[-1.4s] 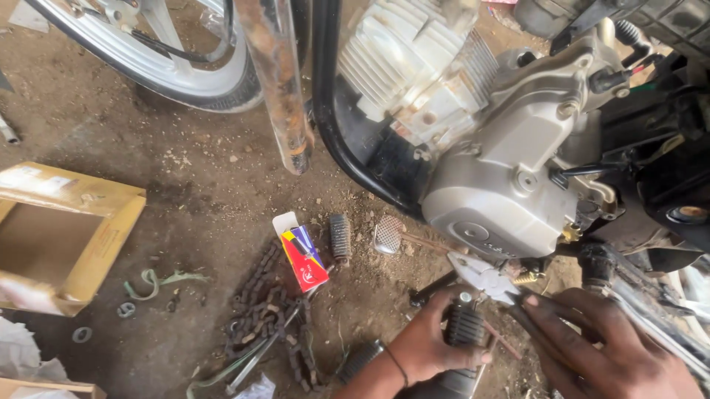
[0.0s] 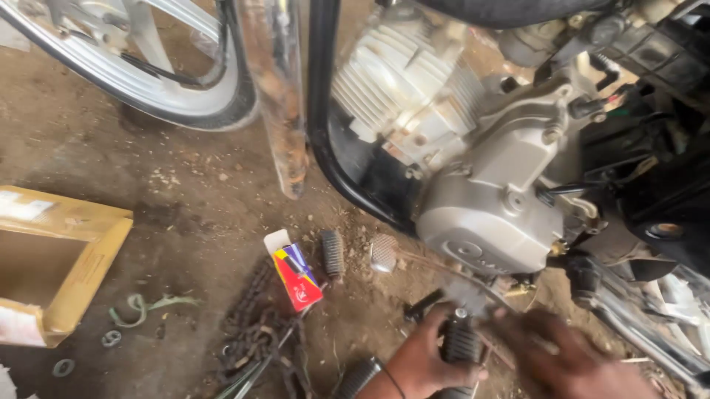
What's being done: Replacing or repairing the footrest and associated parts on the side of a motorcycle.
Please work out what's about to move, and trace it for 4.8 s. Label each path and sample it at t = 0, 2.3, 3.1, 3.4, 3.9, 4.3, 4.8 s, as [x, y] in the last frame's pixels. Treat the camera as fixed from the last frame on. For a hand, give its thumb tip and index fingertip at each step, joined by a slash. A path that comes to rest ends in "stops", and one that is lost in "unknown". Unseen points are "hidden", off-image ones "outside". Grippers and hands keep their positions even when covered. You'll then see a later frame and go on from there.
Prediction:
black ribbed rubber footrest: [460, 344] [503, 355] [468, 360] [468, 354] [447, 352] [471, 346] [452, 352]
left hand: [476, 373]/[457, 301] [511, 351]/[497, 306] [471, 304]/[459, 306] [473, 307]/[461, 305] [447, 299]/[448, 308] [467, 293]/[481, 302] [448, 292]/[465, 296]

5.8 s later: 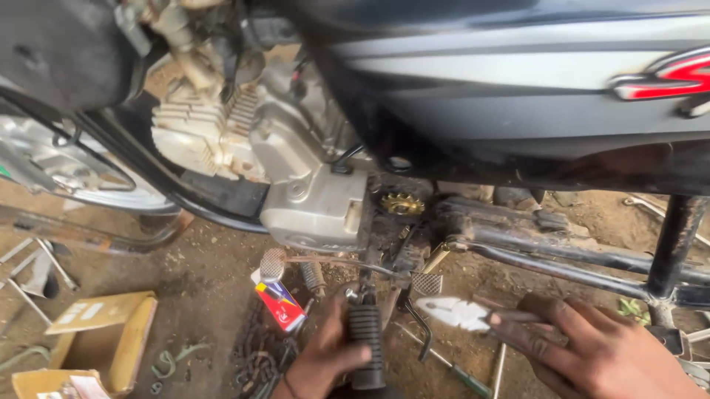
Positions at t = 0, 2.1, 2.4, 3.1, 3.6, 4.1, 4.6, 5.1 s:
pliers with orange handles: [488, 319] hidden hidden outside stops
black ribbed rubber footrest: [365, 341] hidden hidden [366, 310] [361, 325] [352, 338] [355, 324] [364, 343]

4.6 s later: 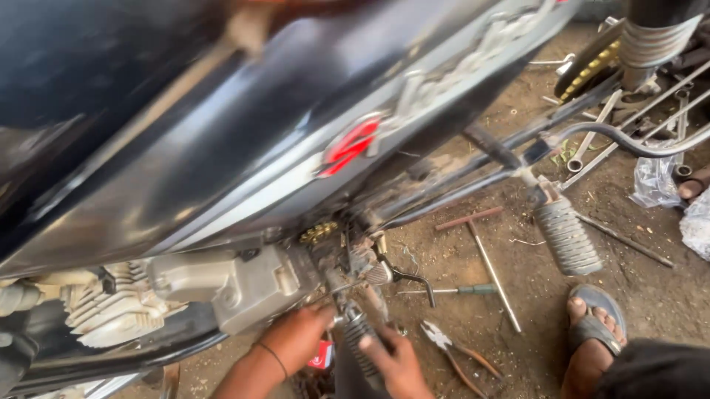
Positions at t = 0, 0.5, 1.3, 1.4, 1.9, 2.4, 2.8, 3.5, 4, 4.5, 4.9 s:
black ribbed rubber footrest: [362, 340] [381, 346] [380, 334] [382, 335] [382, 335] [385, 339] [396, 326] [385, 330] [386, 332] [392, 322] [390, 325]
left hand: [320, 327]/[329, 318] [339, 326]/[348, 319] [340, 325]/[345, 309] [339, 326]/[343, 315] [342, 330]/[349, 311] [343, 332]/[347, 319] [355, 326]/[357, 314] [355, 322]/[352, 313] [349, 330]/[349, 317] stops
right hand: [370, 340]/[364, 333] [411, 318]/[384, 323] [403, 321]/[394, 325] [408, 319]/[396, 320] [404, 319]/[395, 326] [409, 321]/[403, 324] [410, 332]/[409, 316] [389, 338]/[380, 327] [399, 336]/[390, 327] [407, 329]/[396, 313] [406, 336]/[397, 316]

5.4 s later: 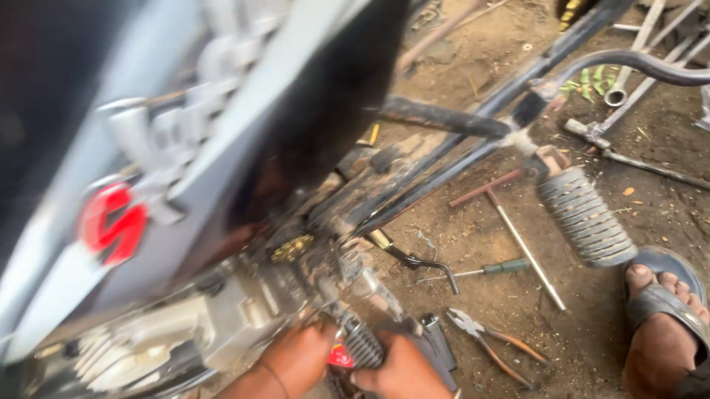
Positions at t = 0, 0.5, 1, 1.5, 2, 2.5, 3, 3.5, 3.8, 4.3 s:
black ribbed rubber footrest: [359, 342] [354, 347] [366, 365] [363, 362] [349, 354] [353, 347] [353, 330] [349, 331] [353, 336] [360, 349]
left hand: [315, 354]/[323, 338] [320, 361]/[321, 341] [316, 352]/[321, 340] [310, 355]/[316, 341] [302, 357]/[308, 344] [300, 355]/[307, 349] [322, 329]/[319, 331] [315, 334]/[316, 330] [325, 342]/[321, 337] [324, 336]/[332, 317]
right hand: [361, 380]/[362, 346] [353, 382]/[358, 338] [409, 330]/[373, 342] [411, 322]/[395, 337] [400, 324]/[392, 326] [401, 323]/[395, 323] [388, 328]/[396, 323] [383, 324]/[390, 316] [391, 332]/[397, 321] [402, 321]/[393, 329]

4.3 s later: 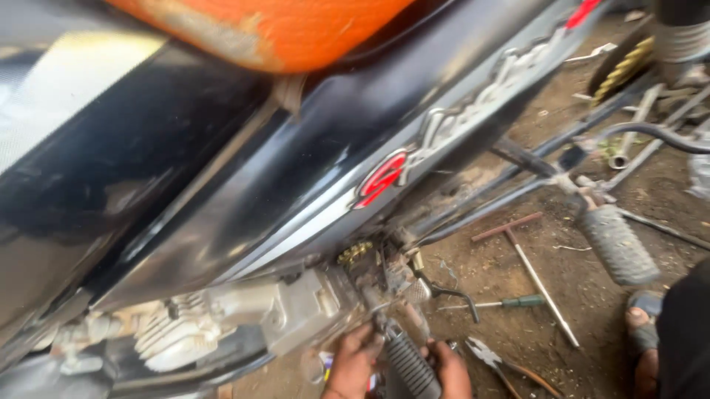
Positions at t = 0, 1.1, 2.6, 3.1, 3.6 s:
pliers with orange handles: [504, 368] [462, 337] [542, 344] hidden hidden
black ribbed rubber footrest: [407, 361] [406, 352] [406, 332] [402, 319] [400, 321]
left hand: [380, 342]/[386, 325] [371, 319]/[389, 317] [428, 332]/[414, 327] [395, 302]/[413, 301] outside
right hand: [435, 344]/[425, 353] [447, 325]/[446, 332] [553, 348]/[553, 347] unknown

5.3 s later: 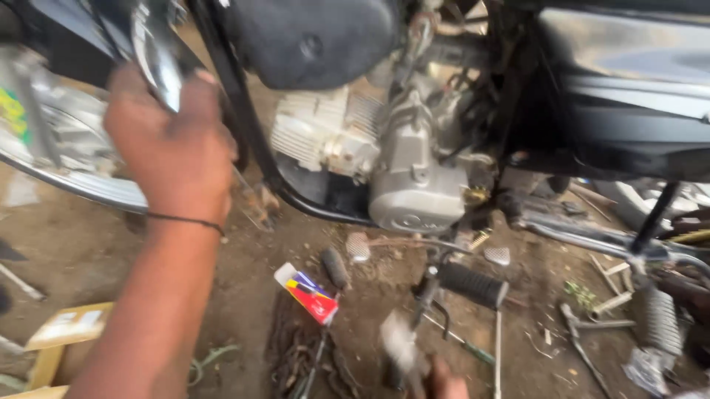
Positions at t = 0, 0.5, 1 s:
pliers with orange handles: [410, 360] [423, 335] [435, 310]
left hand: [201, 74]/[183, 75] [206, 82]/[183, 62] [188, 73]/[166, 42]

